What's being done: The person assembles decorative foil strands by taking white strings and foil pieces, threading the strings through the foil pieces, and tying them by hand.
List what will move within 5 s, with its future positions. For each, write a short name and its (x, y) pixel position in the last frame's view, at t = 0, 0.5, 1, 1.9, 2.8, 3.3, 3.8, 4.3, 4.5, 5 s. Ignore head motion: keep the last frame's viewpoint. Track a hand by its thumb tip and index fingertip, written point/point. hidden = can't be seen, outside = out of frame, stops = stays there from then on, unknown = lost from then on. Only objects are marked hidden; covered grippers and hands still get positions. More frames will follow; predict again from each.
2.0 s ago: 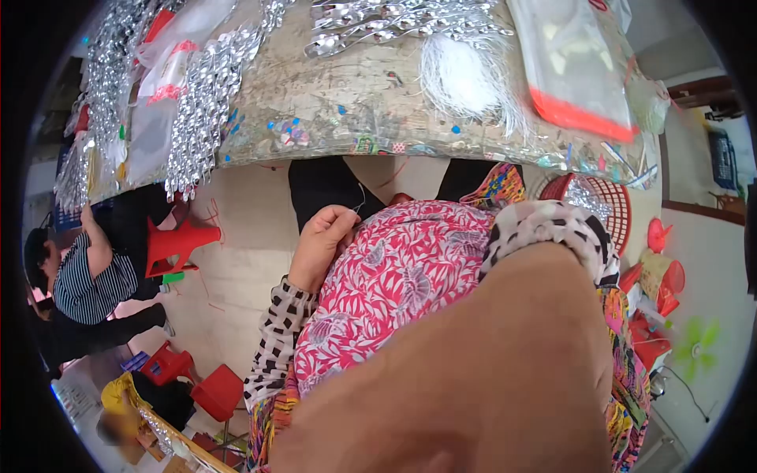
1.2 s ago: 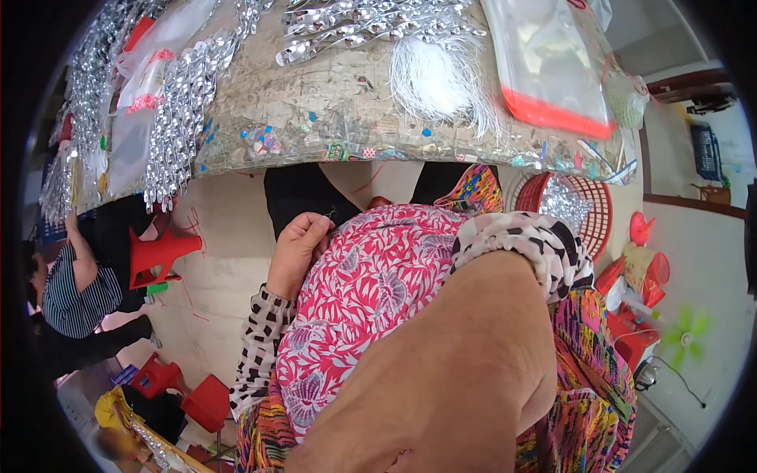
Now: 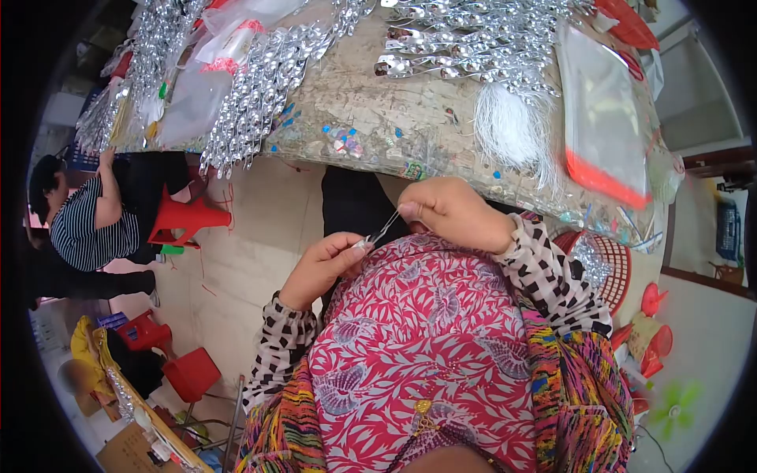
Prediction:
twisted silver foil strip: (360, 246) (301, 220) (249, 58) hidden hidden hidden hidden hidden hidden hidden
white string: (386, 226) (335, 183) hidden hidden hidden hidden hidden hidden hidden hidden
twisted silver foil strip: (442, 70) (442, 70) (442, 70) (457, 68) (447, 95) (400, 203) (297, 223) (417, 142) (441, 131) (427, 132)
left hand: (362, 247)/(369, 247) (292, 234)/(302, 223) (250, 58)/(244, 52) (403, 74)/(402, 62) (355, 117)/(364, 124) (284, 166)/(294, 140) (272, 146)/(281, 128) (437, 160)/(432, 160) (462, 147)/(456, 146) (440, 157)/(434, 158)
right hand: (405, 211)/(408, 210) (415, 150)/(416, 149) (422, 144)/(421, 140) (424, 146)/(423, 145) (428, 175)/(428, 162) (436, 229)/(436, 225) (481, 137)/(479, 128) (479, 141)/(481, 138) (481, 148)/(483, 144) (481, 151)/(480, 131)

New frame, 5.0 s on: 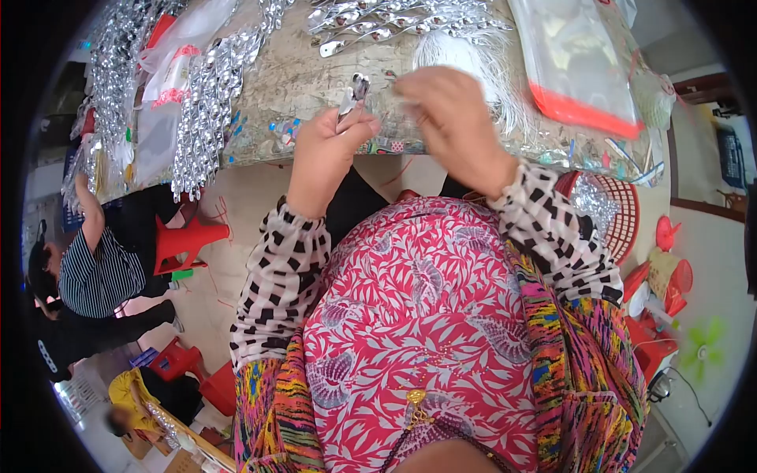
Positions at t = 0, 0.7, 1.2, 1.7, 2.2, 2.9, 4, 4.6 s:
twisted silver foil strip: (351, 104) (314, 189) (325, 200) (328, 201) (352, 159) (349, 174) (283, 135) (272, 136)
white string: hidden (361, 148) (362, 142) (368, 137) (374, 140) (376, 146) (344, 88) (329, 110)
left hand: (373, 126)/(370, 128) (323, 151)/(345, 151) (341, 157)/(358, 152) (353, 166)/(364, 147) (358, 170)/(363, 149) (372, 181)/(376, 146) (307, 134)/(308, 107) (290, 135)/(293, 111)
right hand: (414, 107)/(405, 86) (376, 160)/(375, 155) (372, 159)/(371, 159) (381, 147)/(377, 153) (379, 150)/(381, 131) (381, 151)/(383, 122) (378, 75)/(383, 71) (365, 100)/(366, 95)

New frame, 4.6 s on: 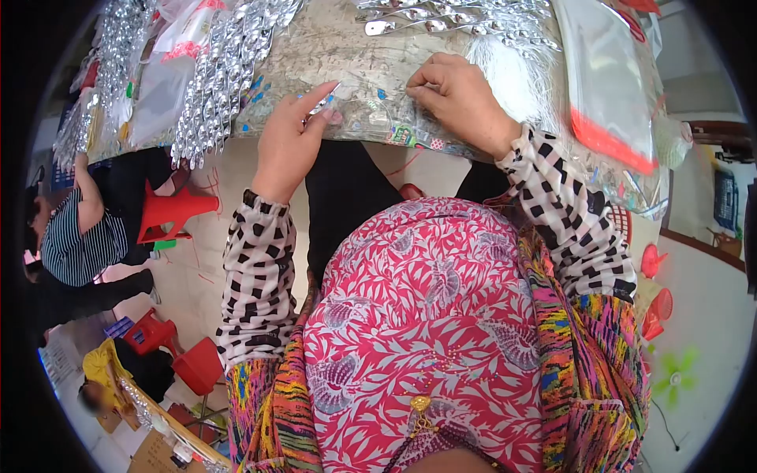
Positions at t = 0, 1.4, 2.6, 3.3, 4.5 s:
twisted silver foil strip: (317, 108) (327, 123) (383, 196) hidden (339, 201)
white string: (376, 92) (366, 113) (419, 147) (461, 156) (448, 176)
left hand: (327, 111)/(334, 85) (323, 139)/(328, 111) (412, 156)/(424, 156) (449, 161)/(453, 156) (435, 184)/(435, 174)
right hand: (418, 90)/(418, 85) (406, 112)/(404, 102) (424, 146)/(432, 144) (475, 163)/(461, 155) (469, 177)/(465, 169)

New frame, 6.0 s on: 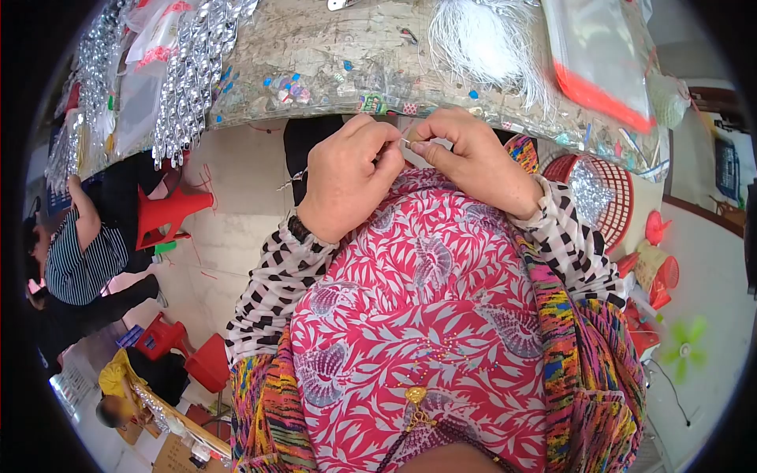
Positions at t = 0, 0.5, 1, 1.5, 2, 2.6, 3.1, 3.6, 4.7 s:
twisted silver foil strip: (298, 176) (316, 178) (335, 180) (353, 182) hidden hidden (348, 174) (203, 89) hidden
white string: (405, 141) (399, 118) (386, 120) (400, 159) (404, 162) (421, 94) (388, 98) hidden hidden
left hand: (394, 148)/(392, 137) (378, 129)/(383, 128) (374, 126)/(381, 117) (387, 143)/(392, 145) (395, 157)/(398, 157) (361, 152)/(362, 155) (356, 189)/(357, 194) (197, 104)/(199, 104) outside
right hand: (422, 146)/(419, 140) (460, 116)/(449, 120) (412, 146)/(395, 124) (414, 138)/(406, 116) (415, 162)/(397, 137) (491, 42)/(503, 22) (425, 63)/(431, 41) (384, 84)/(381, 67) (396, 91)/(388, 83)

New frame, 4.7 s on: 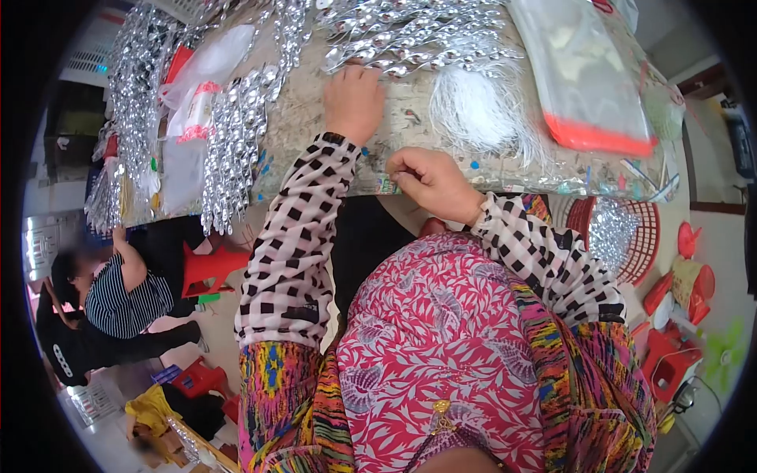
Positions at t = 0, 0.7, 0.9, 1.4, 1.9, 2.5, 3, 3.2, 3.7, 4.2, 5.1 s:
twisted silver foil strip: (396, 69) (383, 84) (397, 129) (383, 245) (244, 253) (373, 191) (398, 157) (390, 153) (360, 164) (360, 176) (347, 196)
white string: hidden hidden hidden hidden hidden hidden (420, 124) (410, 126) (389, 146) (400, 142) (399, 144)
left hand: (379, 87)/(379, 78) (363, 107)/(379, 111) (344, 176)/(358, 173) (294, 221)/(295, 201) (172, 238)/(183, 220) (388, 201)/(386, 195) (423, 158)/(422, 166) (416, 159)/(412, 163) (394, 182)/(392, 183) (377, 180)/(366, 175) (362, 160)/(379, 154)
right hand: (403, 177)/(396, 171) (403, 177)/(398, 173) (395, 180)/(395, 166) (396, 260)/(377, 246) (451, 177)/(448, 167) (448, 159)/(447, 155) (447, 171)/(438, 161) (443, 170)/(433, 160) (411, 178)/(406, 172) (402, 148)/(401, 149) (416, 158)/(416, 151)

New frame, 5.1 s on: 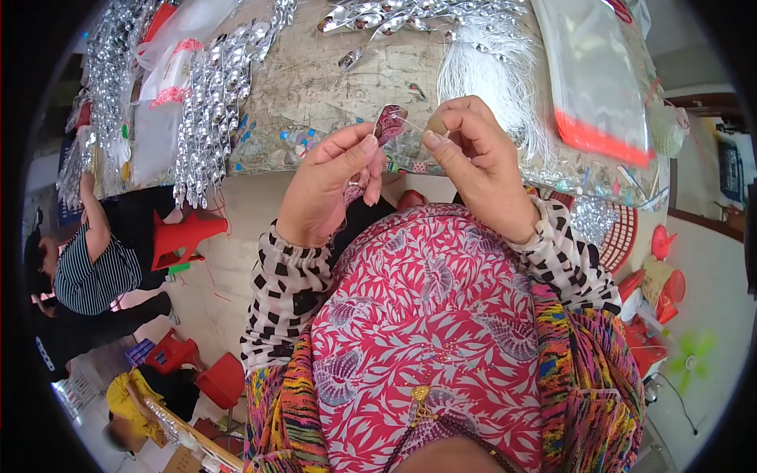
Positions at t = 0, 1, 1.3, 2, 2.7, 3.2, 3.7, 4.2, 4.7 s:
twisted silver foil strip: (356, 183) (395, 146) (394, 146) (395, 151) (368, 154) (321, 182) (296, 209) (304, 207) (303, 211)
white string: (414, 125) (414, 126) (412, 128) (414, 129) (397, 120) (405, 113) (424, 131) (433, 149) (432, 148)
left hand: (369, 138)/(386, 132) (393, 157)/(396, 128) (391, 158)/(396, 128) (396, 163)/(402, 131) (383, 157)/(388, 130) (368, 148)/(378, 121) (375, 156)/(391, 132) (385, 175)/(405, 150) (384, 176)/(403, 152)
right hand: (432, 144)/(432, 136) (420, 141)/(424, 120) (422, 138)/(432, 109) (417, 141)/(425, 107) (407, 122)/(407, 112) (430, 108)/(433, 103) (458, 136)/(459, 129) (456, 157)/(458, 154) (460, 153)/(457, 147)

